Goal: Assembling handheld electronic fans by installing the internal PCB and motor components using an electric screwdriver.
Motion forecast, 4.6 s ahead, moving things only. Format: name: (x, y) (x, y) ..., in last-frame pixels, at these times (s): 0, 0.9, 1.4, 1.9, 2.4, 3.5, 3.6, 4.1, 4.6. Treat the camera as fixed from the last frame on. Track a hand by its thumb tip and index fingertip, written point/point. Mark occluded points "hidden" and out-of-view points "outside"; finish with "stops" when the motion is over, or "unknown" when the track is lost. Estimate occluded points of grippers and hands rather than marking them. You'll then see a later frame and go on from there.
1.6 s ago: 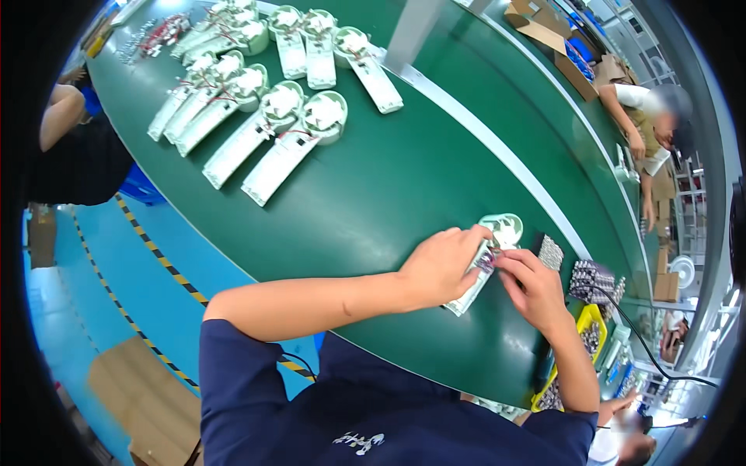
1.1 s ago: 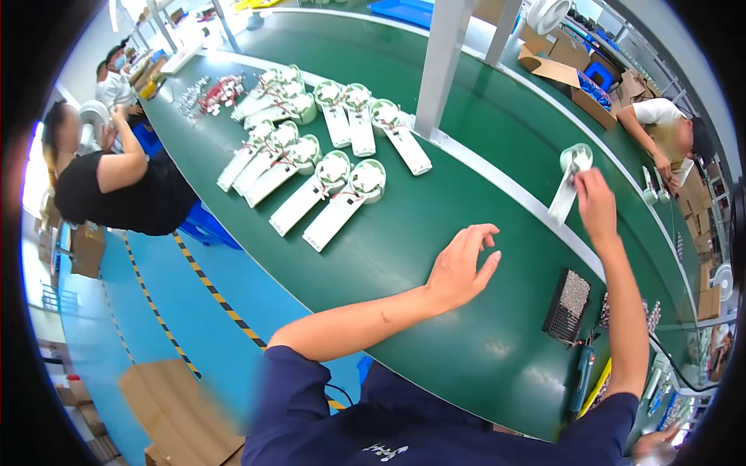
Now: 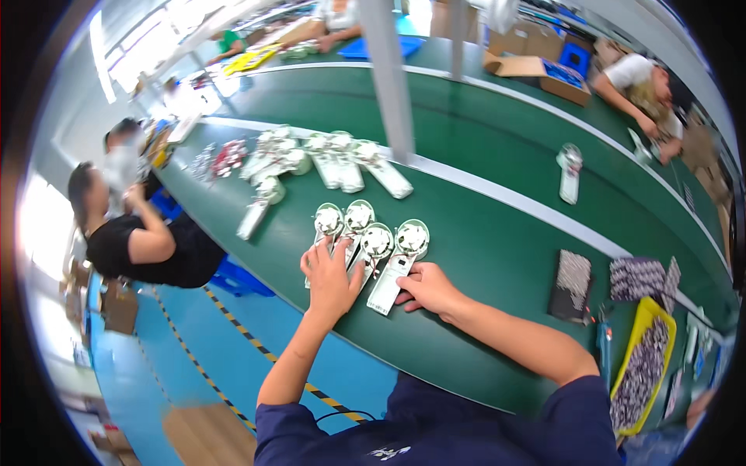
mint green handheld fan housing: (399, 264) (506, 319) (508, 320) (514, 317) (515, 320) (524, 310) stops
mint green handheld fan housing: (366, 261) (426, 265) stops
mint green handheld fan housing: (351, 236) (411, 238) stops
mint green handheld fan housing: (323, 239) (383, 235) stops
left hand: (359, 264)/(347, 240) (494, 322)/(502, 319) (496, 314)/(500, 311) (497, 315)/(500, 313) (498, 318)/(500, 315) (513, 312)/(516, 308) stops
right hand: (392, 278)/(389, 276) (592, 331)/(588, 327) (669, 268)/(678, 272) (606, 322)/(605, 311) (642, 346)/(645, 340) (520, 336)/(528, 316) stops

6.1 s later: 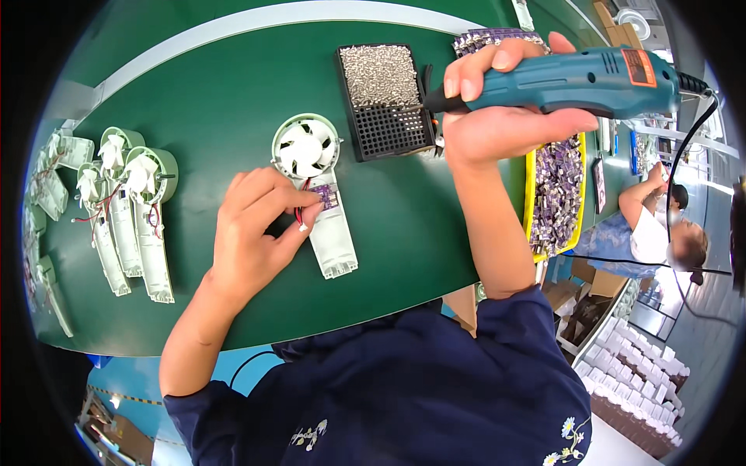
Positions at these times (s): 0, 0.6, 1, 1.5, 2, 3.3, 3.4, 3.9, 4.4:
mint green handheld fan housing: (322, 193) (322, 194) (324, 192) (324, 193) (326, 193) (312, 189) stops
teal electric screwdriver: (559, 85) (547, 90) (536, 256) (497, 273) (537, 156) (474, 184) stops
small purple circuit board: (324, 196) (325, 196) (328, 195) (330, 195) (330, 196) (313, 186) stops
left hand: (311, 210)/(308, 202) (310, 211)/(307, 203) (314, 210)/(310, 201) (318, 213)/(317, 199) (321, 210)/(317, 203) (300, 206)/(283, 170) (298, 206)/(283, 173) (299, 205)/(289, 175) (304, 195)/(299, 187)
right hand: (603, 153)/(559, 35) (577, 167)/(530, 28) (579, 358)/(618, 190) (495, 381)/(434, 235) (536, 168)/(524, 148) (355, 174)/(348, 159) (352, 179)/(342, 165) (343, 196)/(332, 184) (349, 185)/(343, 174)

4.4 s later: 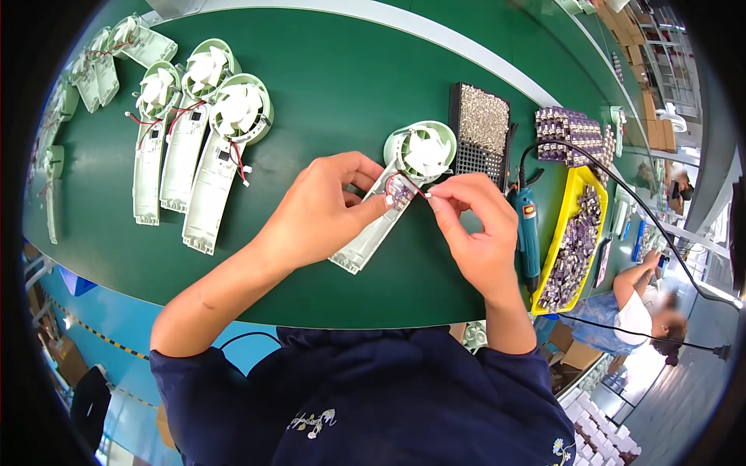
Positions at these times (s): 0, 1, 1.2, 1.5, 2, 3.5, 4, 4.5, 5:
mint green handheld fan housing: (394, 193) (399, 194) (399, 192) (403, 191) (404, 188) (422, 177) (408, 185) (412, 184) (415, 182)
small purple circuit board: (397, 192) (402, 195) (401, 192) (403, 195) (405, 191) (420, 184) (412, 194) (412, 191) (417, 189)
left hand: (393, 197)/(382, 187) (391, 197)/(385, 182) (393, 204)/(393, 185) (387, 210)/(391, 186) (391, 206)/(397, 181) (393, 201)/(398, 180) (393, 198)/(397, 172) stops
right hand: (434, 203)/(435, 191) (439, 210)/(443, 207) (433, 215)/(428, 215) (435, 218)/(432, 212) (435, 210)/(434, 199) (427, 199)/(438, 198) (438, 187)/(410, 168) (435, 179)/(426, 168) (433, 187)/(434, 180)

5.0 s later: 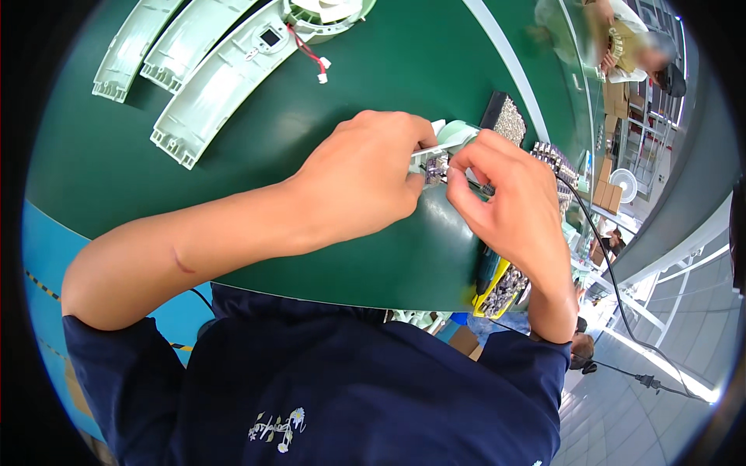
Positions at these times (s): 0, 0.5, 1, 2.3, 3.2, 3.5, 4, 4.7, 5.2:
mint green handheld fan housing: (436, 161) (441, 158) (447, 131) (539, 25) (528, 4) (581, 58) stops
mint green handheld fan housing: (252, 55) (252, 55) (252, 55) (239, 40) (278, 85) (278, 85) (297, 106) (345, 159) (359, 164)
small purple circuit board: (436, 169) (438, 168) (445, 136) (543, 22) (530, 2) (567, 25) (567, 25) hidden hidden
small purple circuit board: hidden hidden hidden hidden (488, 280) (465, 262) (440, 195) (431, 200) (430, 200)
left hand: (411, 171)/(418, 146) (406, 180)/(412, 156) (430, 142)/(435, 123) (264, 64)/(301, 50) (501, 36)/(517, 38) (539, 29)/(571, 42) (370, 130)/(394, 125) (370, 133)/(380, 132) (382, 131)/(388, 137)
right hand: (461, 173)/(464, 168) (458, 168)/(464, 165) (515, 190)/(517, 170) (518, 223)/(524, 221) (484, 285)/(495, 274) (463, 266)/(468, 246) (432, 220)/(446, 173) (423, 209)/(426, 186) (423, 216)/(426, 168)

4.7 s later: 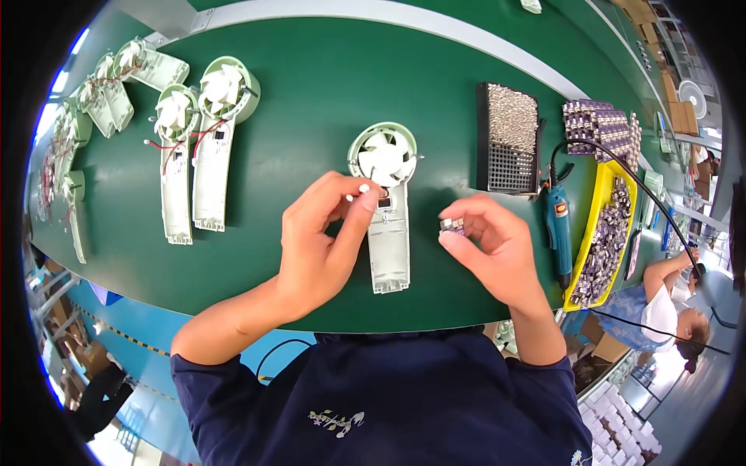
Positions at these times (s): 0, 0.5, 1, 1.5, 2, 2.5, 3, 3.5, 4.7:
mint green handheld fan housing: (387, 206) (398, 207) (404, 208) (395, 208) (382, 209) (358, 208) (351, 207) (357, 208) (413, 199)
teal electric screwdriver: (559, 232) (559, 232) (559, 232) (559, 232) (559, 232) (627, 246) (636, 194) (639, 198) (509, 340)
small purple circuit board: (452, 226) (437, 233) (397, 208) (387, 210) (392, 212) (383, 210) (378, 210) (381, 212) (403, 209)
left hand: (365, 198)/(375, 191) (371, 194)/(382, 193) (365, 185)/(371, 184) (368, 196)/(374, 195) (375, 222)/(383, 212) (366, 219)/(370, 213) (362, 219)/(368, 212) (368, 219)/(371, 210) (386, 220)/(400, 206)
right hand: (448, 236)/(442, 215) (432, 250)/(428, 204) (395, 227)/(400, 195) (390, 223)/(390, 195) (527, 231)/(556, 202) (639, 265)/(628, 216) (659, 226)/(650, 152) (647, 229)/(650, 150) (477, 438)/(554, 344)

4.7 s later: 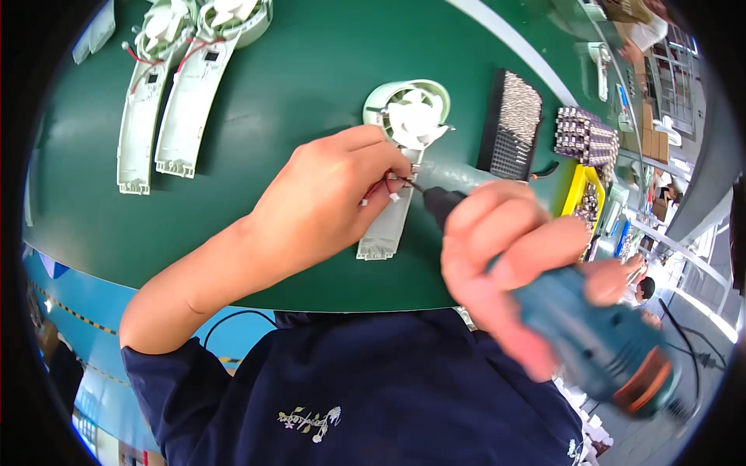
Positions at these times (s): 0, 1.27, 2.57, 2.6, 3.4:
mint green handheld fan housing: (399, 170) (391, 167) (406, 160) stops
teal electric screwdriver: (559, 309) (538, 221) stops
left hand: (382, 185)/(402, 171) (381, 179)/(393, 155) (391, 172)/(391, 160) (390, 174)/(391, 158) (393, 176)/(402, 146)
right hand: (512, 418)/(631, 299) (428, 154)/(427, 133) (422, 161)/(422, 147) (419, 164)/(419, 152) (445, 176)/(437, 162)

